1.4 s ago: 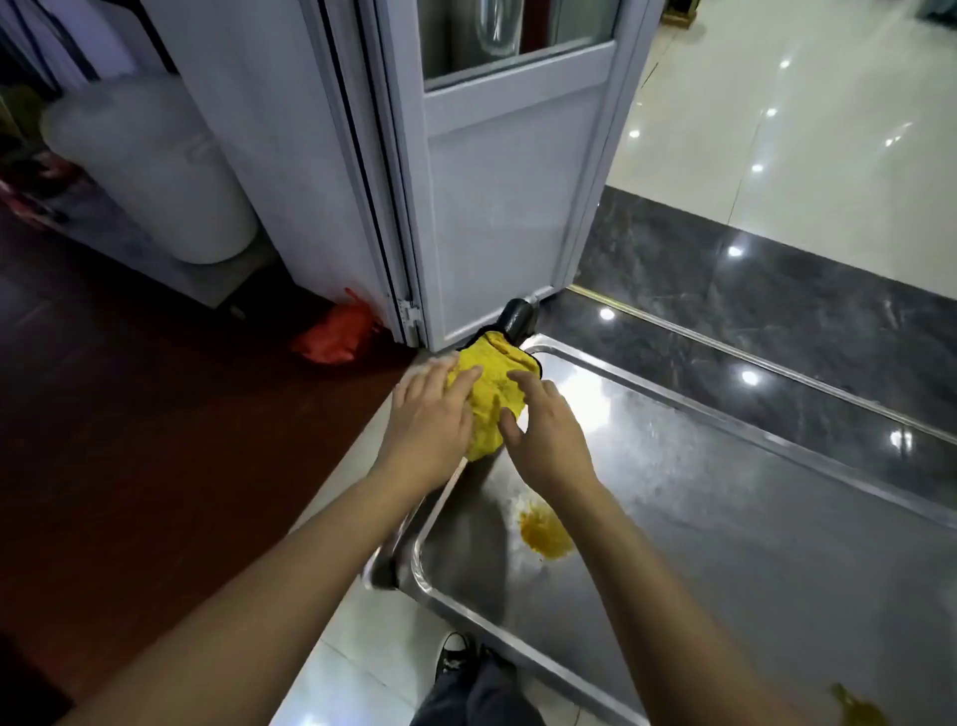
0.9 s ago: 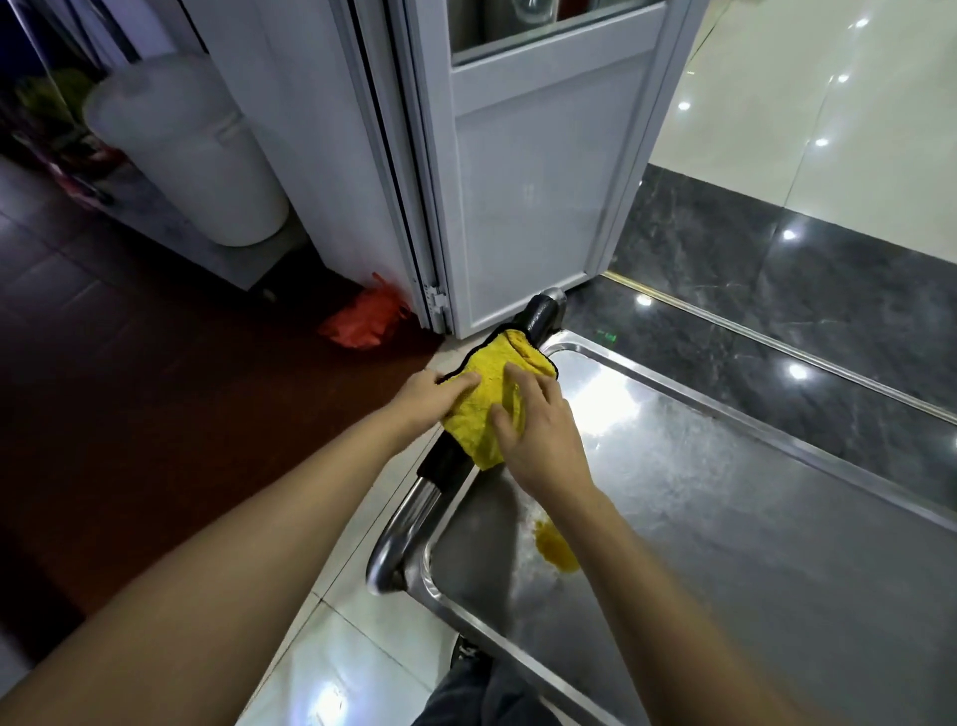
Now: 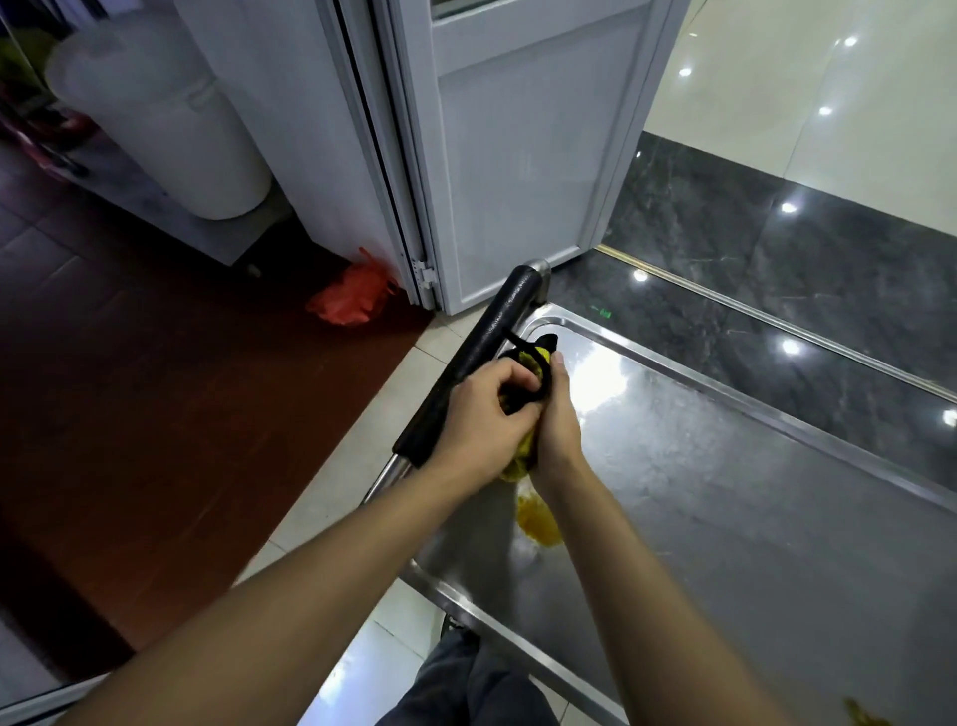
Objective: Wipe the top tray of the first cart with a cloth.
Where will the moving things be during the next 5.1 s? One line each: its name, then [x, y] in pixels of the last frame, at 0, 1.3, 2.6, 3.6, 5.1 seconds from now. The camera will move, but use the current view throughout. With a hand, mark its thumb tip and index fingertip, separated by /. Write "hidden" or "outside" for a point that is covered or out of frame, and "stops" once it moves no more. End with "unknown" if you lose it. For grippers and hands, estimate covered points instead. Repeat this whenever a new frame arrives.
yellow cloth with black trim: [525, 401] [578, 360] [548, 576] [542, 406] [531, 406]
left hand: [540, 406]/[541, 389] [480, 461]/[457, 416] [457, 507]/[443, 459] [447, 506]/[436, 456] [452, 510]/[443, 463]
right hand: [550, 363]/[511, 370] [555, 373]/[561, 345] [518, 583]/[536, 541] [513, 411]/[523, 382] [504, 405]/[514, 378]

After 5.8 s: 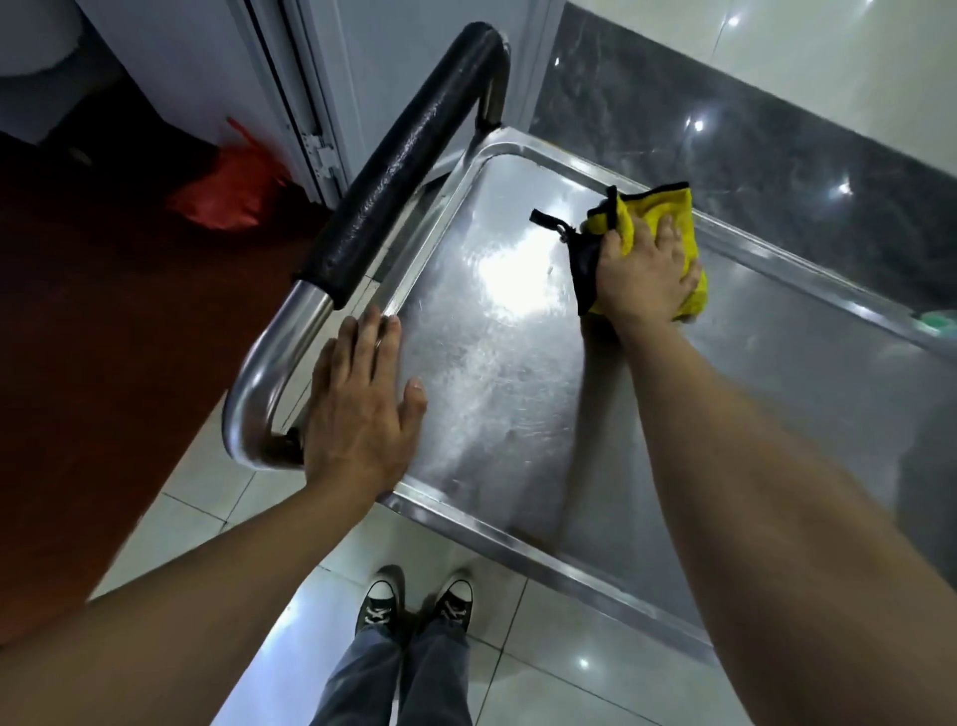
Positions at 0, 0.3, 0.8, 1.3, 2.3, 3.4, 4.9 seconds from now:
yellow cloth with black trim: [640, 251] [541, 369] [576, 478] [637, 519] [611, 256] [732, 346] [792, 612]
left hand: [410, 373]/[384, 317] [405, 376]/[385, 321] [404, 377]/[382, 325] [413, 390]/[391, 333] [574, 446]/[564, 392] [584, 447]/[569, 393] [728, 553]/[739, 500]
right hand: [613, 238]/[629, 221] [495, 389]/[508, 344] [533, 481]/[558, 436] [592, 525]/[610, 475] [584, 258]/[588, 230] [687, 346]/[707, 316] [740, 594]/[768, 554]

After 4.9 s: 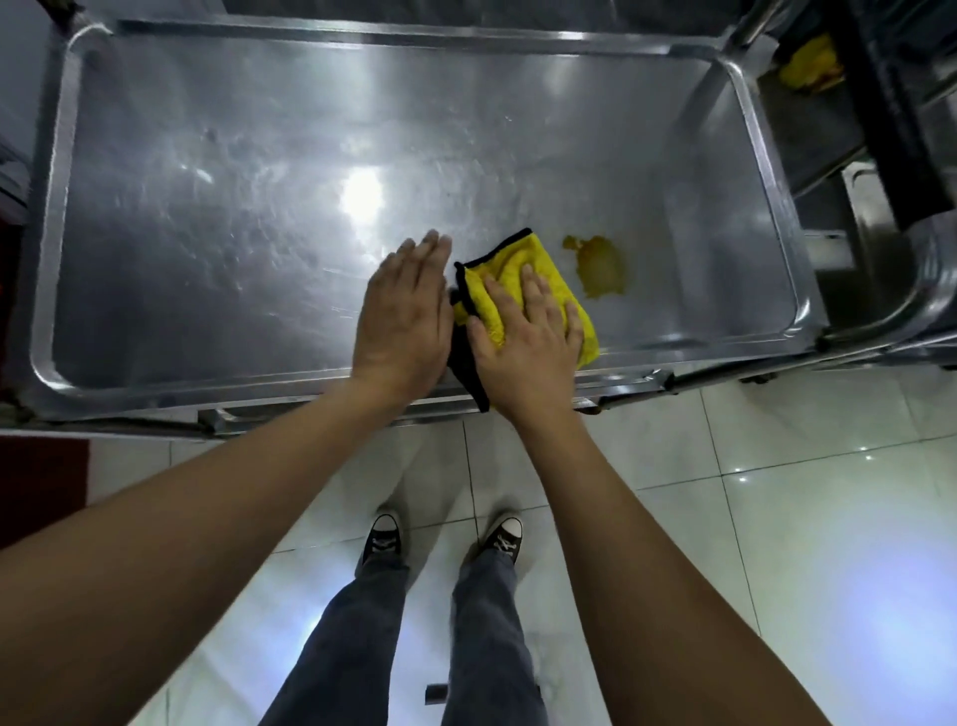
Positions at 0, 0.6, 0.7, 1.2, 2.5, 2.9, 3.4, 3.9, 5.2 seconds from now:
yellow cloth with black trim: [523, 310] [701, 305] [722, 286] [525, 260] [753, 209] [551, 172] [524, 130] [689, 80] [634, 101]
left hand: [443, 290]/[438, 245] [479, 302]/[460, 266] [483, 302]/[462, 268] [480, 298]/[439, 252] [584, 294]/[561, 243] [563, 292]/[538, 252] [561, 293]/[537, 252] [564, 286]/[540, 247] [575, 284]/[547, 244]
right hand: [477, 318]/[494, 279] [674, 288]/[700, 265] [693, 268]/[719, 248] [493, 283]/[496, 244] [719, 201]/[733, 181] [526, 199]/[511, 168] [498, 146]/[488, 119] [660, 66]/[676, 59] [580, 111]/[590, 91]

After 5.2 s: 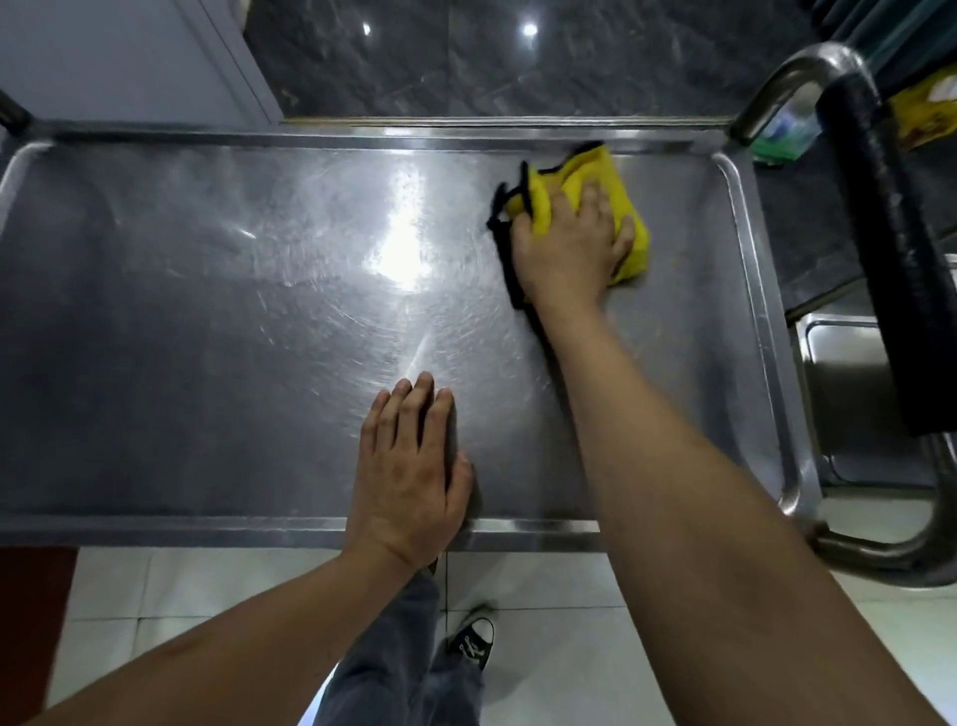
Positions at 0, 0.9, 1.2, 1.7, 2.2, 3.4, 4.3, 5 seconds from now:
yellow cloth with black trim: [573, 220] [718, 338] [681, 265] [675, 344] [751, 451] [598, 245] [110, 336] [77, 229]
left hand: [460, 448]/[438, 392] [476, 446]/[455, 393] [475, 443]/[458, 392] [481, 437]/[466, 392] [483, 440]/[468, 397] [455, 448]/[448, 391] outside outside
right hand: [503, 232]/[525, 205] [666, 334]/[691, 299] [618, 276]/[641, 243] [626, 339]/[657, 304] [694, 435]/[727, 399] [548, 238]/[589, 212] [81, 385]/[81, 335] [45, 279]/[64, 231]

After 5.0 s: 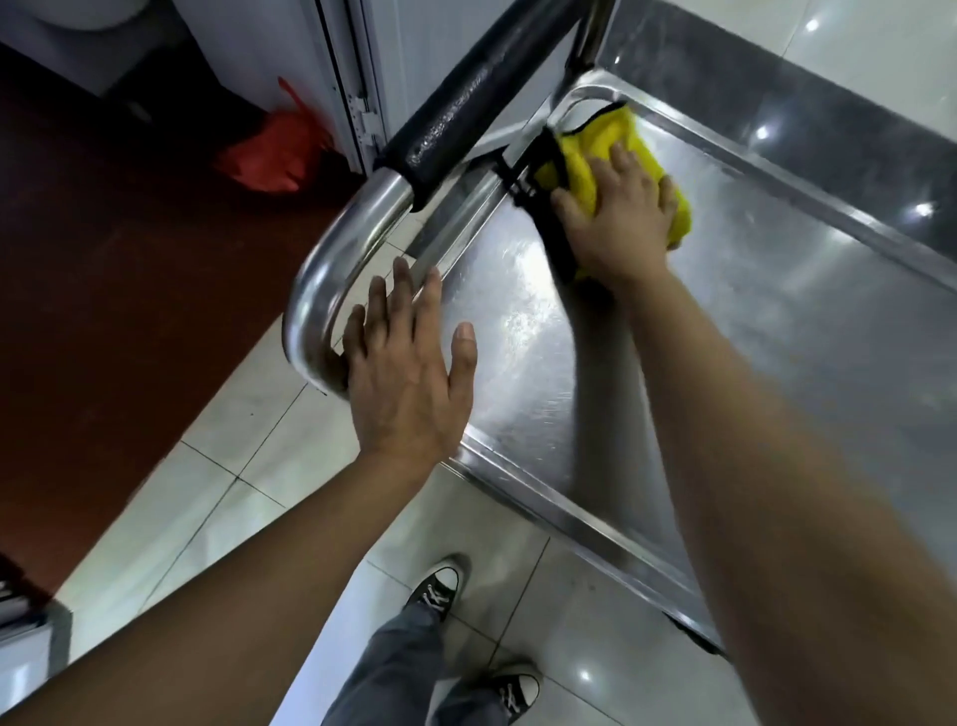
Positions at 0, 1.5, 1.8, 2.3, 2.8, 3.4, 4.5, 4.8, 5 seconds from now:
yellow cloth with black trim: [607, 189] [797, 362] [923, 375] [927, 379] outside [921, 627] outside outside outside
left hand: [459, 320]/[425, 271] [655, 437]/[650, 362] [730, 511]/[727, 436] [756, 522]/[730, 441] [761, 519]/[738, 441] [813, 532]/[757, 470] outside/[910, 540] outside/[909, 542] outside/[934, 577]
right hand: [551, 216]/[576, 179] [732, 364]/[766, 330] [889, 371]/[914, 351] [876, 366]/[903, 349] outside [861, 636]/[896, 588] outside outside [945, 629]/outside

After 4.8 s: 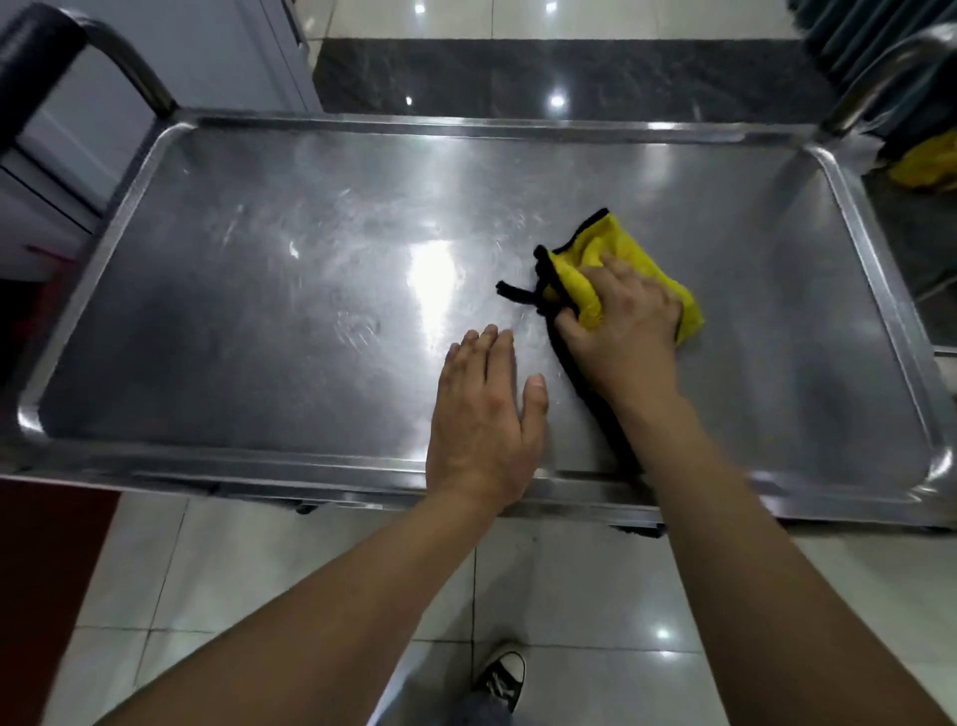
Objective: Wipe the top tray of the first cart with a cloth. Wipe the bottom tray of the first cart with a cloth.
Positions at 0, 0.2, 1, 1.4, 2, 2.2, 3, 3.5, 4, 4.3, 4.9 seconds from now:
yellow cloth with black trim: [616, 290] [613, 363] [419, 644] [365, 517] [271, 425] [279, 422] [255, 439] [397, 426] [273, 415] [248, 447] [424, 438]
left hand: [531, 371]/[502, 331] [513, 389]/[503, 345] [239, 662]/[256, 612] [271, 584]/[276, 547] [274, 520]/[276, 503] [268, 518]/[274, 508] [258, 527]/[262, 502] [268, 521]/[269, 500] [265, 525]/[270, 508] [261, 528]/[265, 510] [267, 518]/[269, 510]
right hand: [565, 314]/[577, 282] [557, 382]/[578, 346] [410, 642]/[427, 610] [359, 511]/[363, 486] [256, 433]/[256, 396] [257, 438]/[254, 402] [244, 453]/[245, 425] [370, 418]/[389, 401] [253, 421]/[255, 392] [232, 468]/[230, 436] [395, 436]/[409, 414]

